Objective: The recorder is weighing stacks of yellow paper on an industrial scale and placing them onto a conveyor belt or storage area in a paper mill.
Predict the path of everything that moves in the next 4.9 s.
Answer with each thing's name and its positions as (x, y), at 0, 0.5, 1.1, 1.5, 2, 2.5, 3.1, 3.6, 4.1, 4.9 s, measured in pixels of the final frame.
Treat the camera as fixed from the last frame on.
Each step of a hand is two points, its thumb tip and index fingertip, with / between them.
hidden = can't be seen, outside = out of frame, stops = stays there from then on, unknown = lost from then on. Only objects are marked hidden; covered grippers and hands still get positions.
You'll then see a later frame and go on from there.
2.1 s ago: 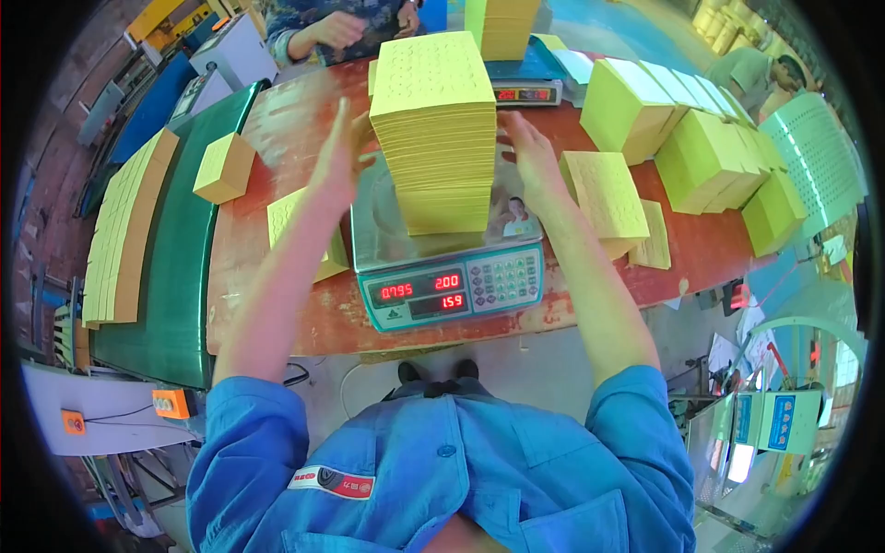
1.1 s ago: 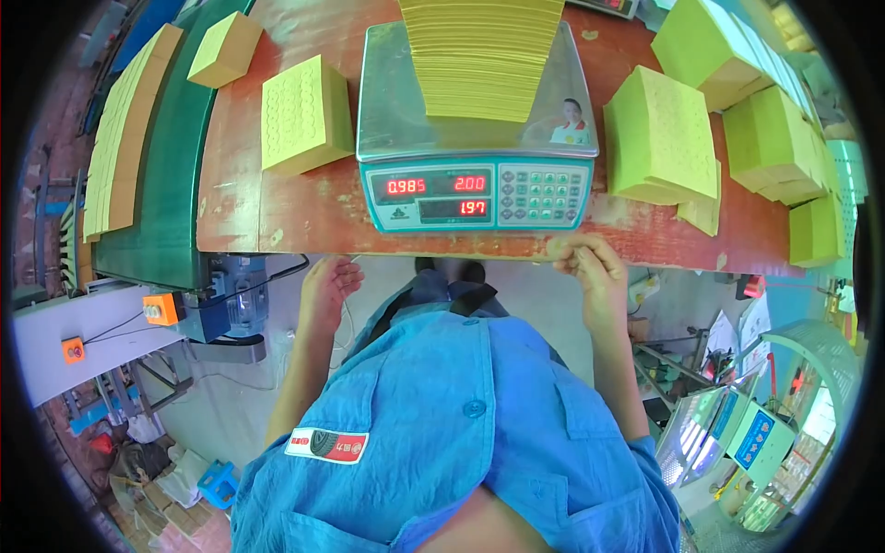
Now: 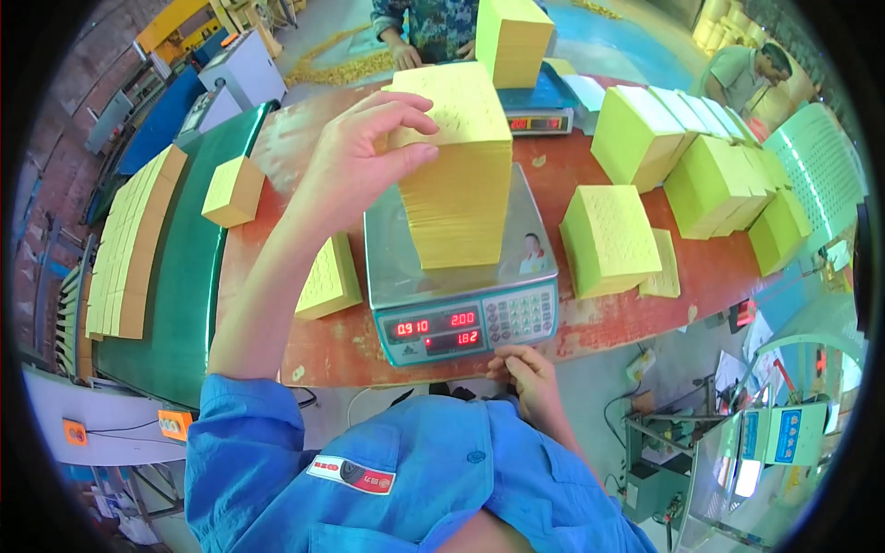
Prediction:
tall yellow paper stack: (454, 166) (454, 166) (454, 166) (454, 166) (454, 166) (454, 166) (454, 166) (454, 166) (454, 166) (419, 215)
thin bunch of yellow sheets: (445, 100) (463, 88) (576, 287) (629, 208) (617, 224) (617, 228) (615, 232) (635, 230) stops
left hand: (419, 154)/(426, 133) (411, 123)/(409, 119) (528, 329)/(532, 289) (600, 214)/(596, 224) (583, 227)/(578, 241) (582, 234)/(577, 246) (575, 239)/(570, 251) (335, 297)/(345, 304) (304, 165)/(333, 160) (380, 158)/(396, 169)
right hand: (511, 362)/(499, 353) (538, 360)/(526, 353) (576, 331)/(566, 293) (652, 231)/(650, 206) (642, 229)/(644, 208) (642, 235)/(645, 218) (644, 236)/(645, 226) (645, 217)/(636, 202) (512, 131)/(491, 136) (469, 322)/(456, 318)

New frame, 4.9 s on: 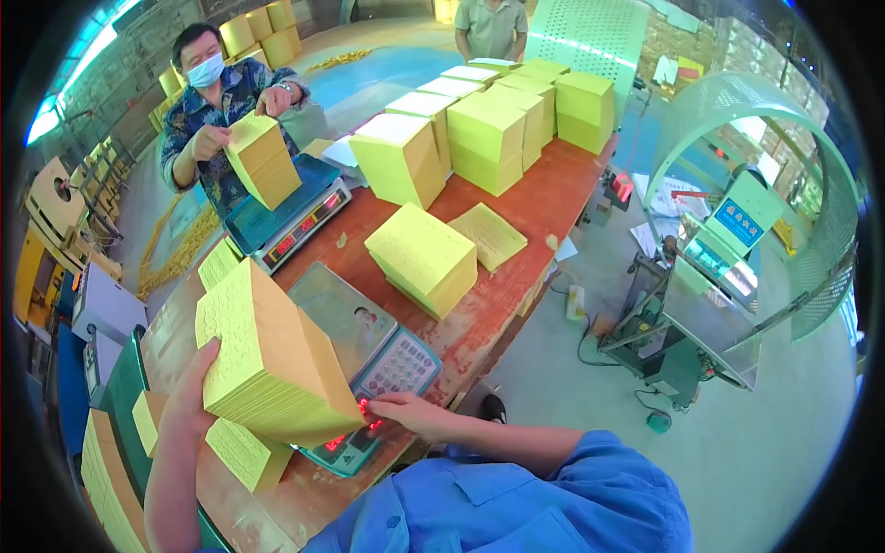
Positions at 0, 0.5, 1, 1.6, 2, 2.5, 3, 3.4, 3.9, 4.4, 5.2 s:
tall yellow paper stack: (270, 362) (313, 314) (546, 186) (587, 132) (575, 122) stops
short yellow paper stack: (149, 419) (149, 419) (149, 419) (149, 419) (149, 419) (149, 419) (149, 419) (149, 419) (149, 419) (171, 420) (273, 533)
left hand: (212, 343)/(233, 340) (211, 348)/(244, 322) (534, 187)/(523, 194) (584, 120)/(567, 135) (570, 106)/(546, 122) (580, 206)/(577, 217) (448, 394)/(460, 381) (248, 502)/(248, 498) (190, 486)/(181, 487) (168, 410)/(143, 401) (281, 535)/(233, 519)
right hand: (373, 407)/(367, 411) (425, 346)/(396, 338) (589, 224)/(569, 228) (605, 190)/(607, 188) (586, 170)/(591, 167) (584, 216)/(581, 213) (499, 375)/(489, 381) (424, 493)/(418, 497) (366, 538)/(354, 538) (331, 512)/(322, 509) (350, 535)/(343, 533)

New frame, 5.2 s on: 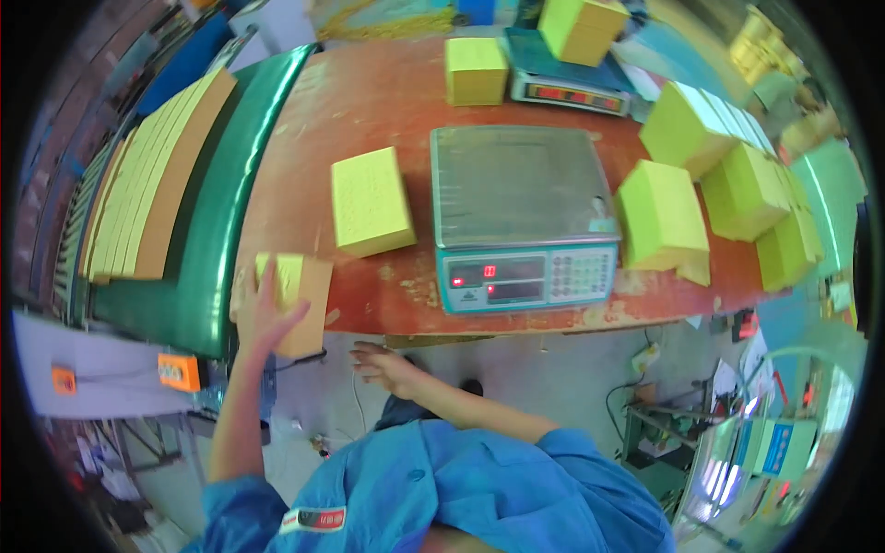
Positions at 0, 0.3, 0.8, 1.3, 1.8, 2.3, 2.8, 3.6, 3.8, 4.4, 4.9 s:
short yellow paper stack: (295, 301) (290, 345) (427, 186) (530, 154) (509, 171) (518, 202) stops
short embossed yellow paper stack: (372, 202) (372, 202) (372, 202) (372, 202) (372, 202) (352, 283) (354, 319) (515, 84) (541, 78) (523, 106) (517, 106)
left hand: (299, 308)/(267, 259) (285, 350)/(245, 318) (350, 206)/(406, 177) (459, 175)/(484, 162) (403, 224)/(365, 182) (332, 316)/(321, 282) (322, 336)/(341, 319) (444, 46)/(466, 44) (501, 33)/(503, 39) (496, 69)/(483, 86) (488, 71)/(475, 87)
right hand: (358, 358)/(350, 350) (331, 377)/(317, 352) (451, 285)/(498, 189) (560, 191)/(573, 129) (534, 221)/(528, 158) (375, 274)/(367, 230) (372, 341)/(384, 291) (609, 80)/(577, 74) (606, 92)/(579, 87) (567, 118)/(551, 113) (564, 117)/(549, 115)

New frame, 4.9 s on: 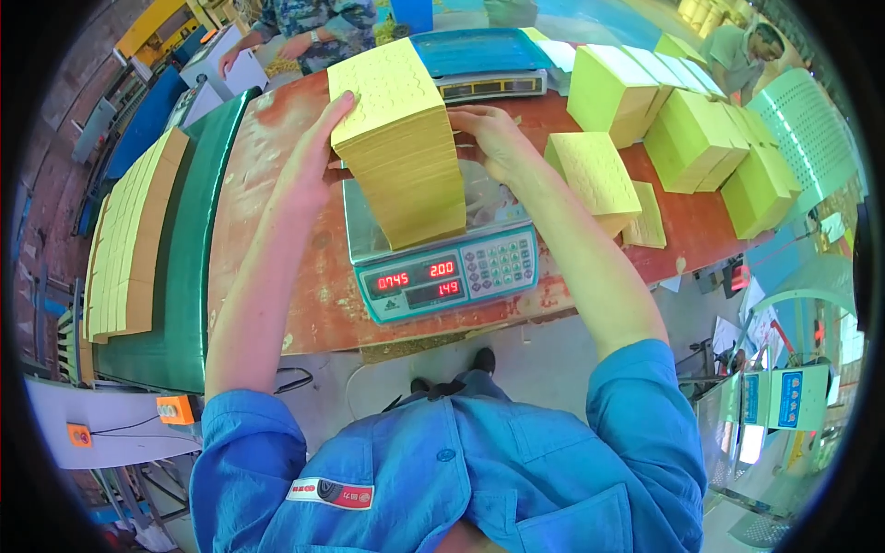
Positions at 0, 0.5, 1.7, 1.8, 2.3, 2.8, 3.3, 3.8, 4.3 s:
short embossed yellow paper stack: (393, 118) (389, 123) (424, 121) (431, 116) (423, 122) (397, 127) stops
left hand: (348, 97)/(358, 109) (331, 105)/(344, 110) (346, 146)/(366, 132) (366, 141)/(375, 126) (356, 148)/(364, 130) (320, 351)/(306, 341) (358, 375)/(338, 361) (388, 334)/(398, 332) (602, 226)/(611, 198)
right hand: (447, 113)/(436, 115) (460, 141)/(451, 129) (509, 116)/(491, 117) (513, 119)/(492, 116) (496, 123)/(490, 113) (619, 552)/(598, 545) (641, 496)/(625, 491) (546, 383)/(531, 358) (595, 355)/(587, 343)

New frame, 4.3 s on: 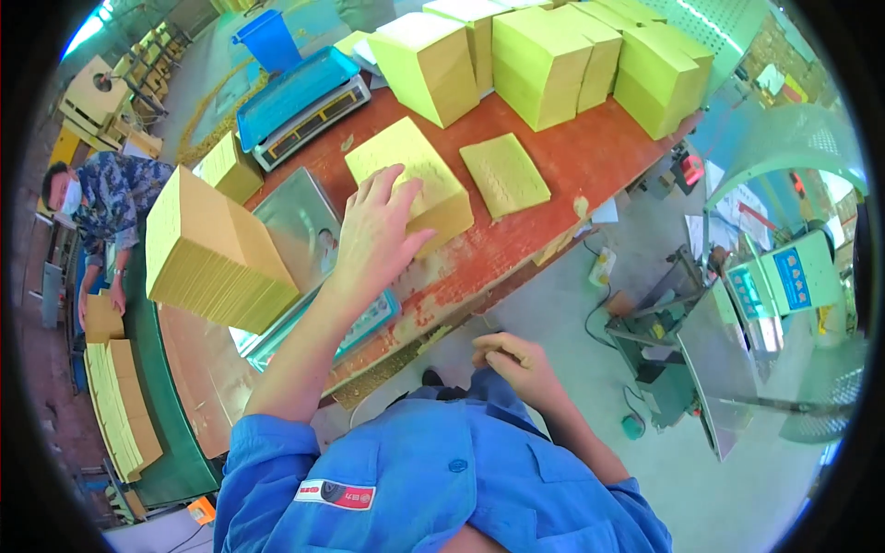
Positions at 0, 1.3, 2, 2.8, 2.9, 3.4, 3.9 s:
bundle of yellow sheets: (408, 166) (397, 185) (385, 175) (316, 247) (278, 239) (182, 189) (190, 192)
left hand: (422, 227)/(415, 193) (363, 227)/(365, 231) (362, 239)/(340, 232) (245, 319)/(252, 287) (209, 330)/(216, 289) (143, 236)/(151, 237) (151, 233)/(161, 233)
right hand: (490, 357)/(479, 346) (461, 195)/(444, 185) (459, 169)/(436, 150) (344, 248)/(346, 221) (295, 237)/(297, 205) (171, 162)/(184, 165) (175, 169)/(187, 173)

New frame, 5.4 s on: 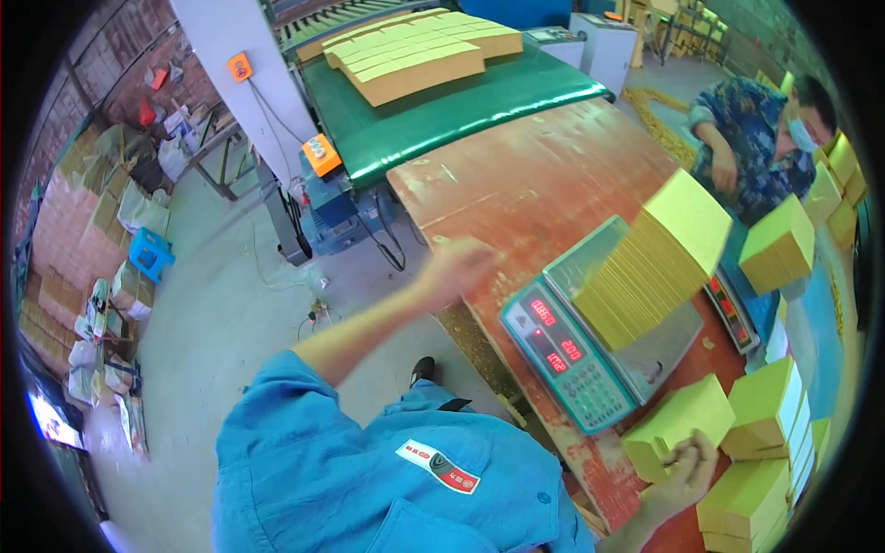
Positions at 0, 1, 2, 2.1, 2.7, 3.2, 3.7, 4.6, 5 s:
left hand: (492, 266)/(494, 257) (325, 172)/(327, 159) (327, 181)/(330, 164) (329, 181)/(331, 165) (319, 177)/(323, 160) stops
right hand: (691, 450)/(695, 434) (437, 303)/(436, 298) (333, 197)/(339, 171) (331, 181)/(335, 157) (325, 171)/(329, 158) stops

